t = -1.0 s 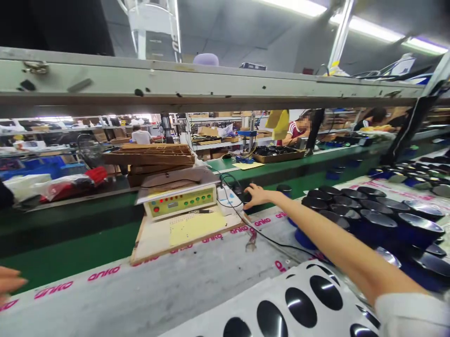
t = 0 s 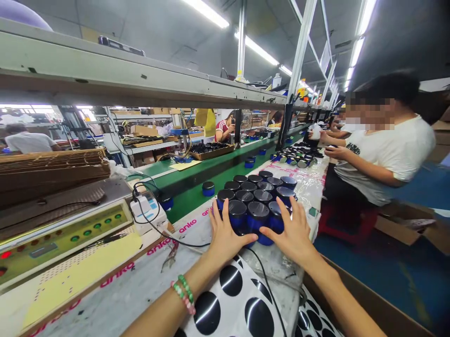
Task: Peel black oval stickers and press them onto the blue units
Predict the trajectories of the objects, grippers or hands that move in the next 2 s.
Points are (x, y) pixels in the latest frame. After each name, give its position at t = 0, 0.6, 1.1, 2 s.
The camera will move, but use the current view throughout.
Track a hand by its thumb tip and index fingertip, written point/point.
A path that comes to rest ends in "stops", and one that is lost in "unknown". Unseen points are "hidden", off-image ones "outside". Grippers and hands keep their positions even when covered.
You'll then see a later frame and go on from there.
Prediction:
round blue unit with black top: (208, 188) (208, 188) (208, 188) (182, 194)
left hand: (254, 234)/(226, 199) (252, 239)/(225, 200) (239, 224)/(214, 194) (182, 196)/(177, 191)
right hand: (259, 222)/(274, 196) (267, 238)/(295, 213) (279, 215)/(290, 200) (280, 211)/(288, 203)

